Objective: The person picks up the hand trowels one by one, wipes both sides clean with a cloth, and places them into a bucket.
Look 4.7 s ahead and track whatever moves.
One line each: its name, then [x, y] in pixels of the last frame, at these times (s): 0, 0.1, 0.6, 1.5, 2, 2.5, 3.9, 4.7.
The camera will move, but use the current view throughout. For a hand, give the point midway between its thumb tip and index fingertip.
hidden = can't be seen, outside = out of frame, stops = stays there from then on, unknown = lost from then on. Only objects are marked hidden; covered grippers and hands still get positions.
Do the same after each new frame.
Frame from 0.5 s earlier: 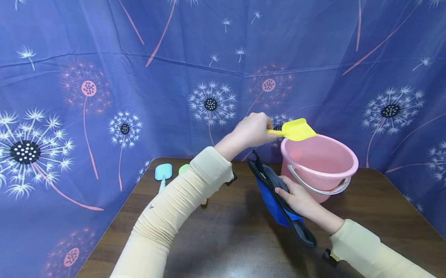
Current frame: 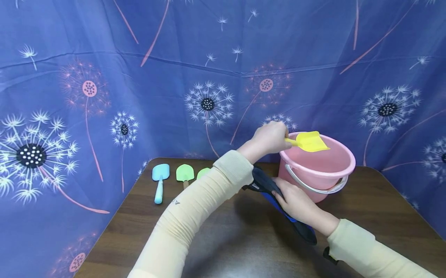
yellow plastic toy shovel: [305, 142] [306, 142] [304, 158] hidden hidden hidden [282, 156] [282, 156]
blue and grey cloth: [276, 201] [276, 201] [268, 199] [270, 201] [268, 199] [267, 199] [276, 204] [278, 210]
left hand: [294, 147] [296, 148] [300, 155] [306, 156] [298, 156] [295, 158] [249, 158] [209, 190]
right hand: [275, 188] [275, 189] [274, 197] [277, 202] [275, 199] [273, 196] [285, 199] [288, 206]

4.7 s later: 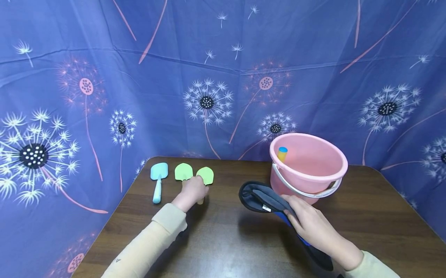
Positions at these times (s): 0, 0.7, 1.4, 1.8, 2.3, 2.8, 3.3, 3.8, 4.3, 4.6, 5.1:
blue and grey cloth: [278, 210] [278, 209] [279, 206] [279, 202] [286, 197] [286, 187] [272, 189] [259, 204] [257, 207] [257, 206] [264, 205]
green trowel with wooden handle: [203, 181] [203, 182] [202, 178] [207, 175] [213, 174] [223, 177] [230, 192] [236, 191] [241, 191] [244, 190] [239, 195]
left hand: [208, 190] [207, 196] [203, 188] [208, 186] [211, 186] [218, 189] [225, 203] [234, 209] [239, 210] [238, 208] [234, 204]
right hand: [287, 206] [288, 205] [289, 203] [291, 199] [297, 192] [301, 184] [294, 186] [284, 200] [277, 208] [274, 209] [284, 208]

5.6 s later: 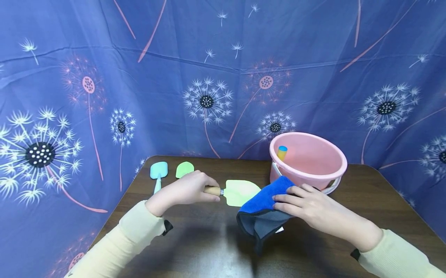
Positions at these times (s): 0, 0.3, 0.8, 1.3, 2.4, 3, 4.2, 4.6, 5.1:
blue and grey cloth: [268, 209] [271, 213] [267, 210] [252, 202] [240, 205] [246, 205] [265, 207] [261, 199] [252, 196]
green trowel with wooden handle: [231, 192] [221, 186] [215, 183] [223, 193] [223, 195] [228, 193] [213, 185] [218, 187] [228, 190]
left hand: [222, 200] [213, 194] [208, 193] [217, 201] [228, 203] [223, 201] [206, 194] [211, 195] [223, 198]
right hand: [287, 210] [288, 211] [286, 206] [271, 199] [255, 205] [264, 203] [282, 201] [280, 195] [268, 191]

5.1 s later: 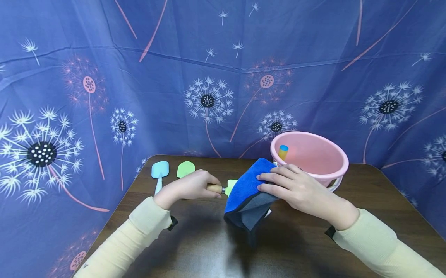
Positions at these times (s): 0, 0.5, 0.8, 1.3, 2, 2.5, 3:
blue and grey cloth: [252, 195] [243, 199] [243, 202] [244, 203] [254, 208] [265, 215] [268, 213]
green trowel with wooden handle: [229, 189] [225, 191] [227, 190] [228, 191] [225, 192] [217, 189] [210, 178]
left hand: [224, 197] [231, 199] [233, 199] [231, 199] [219, 199] [210, 196] [203, 186]
right hand: [269, 190] [258, 194] [257, 200] [257, 202] [270, 207] [278, 208] [282, 204]

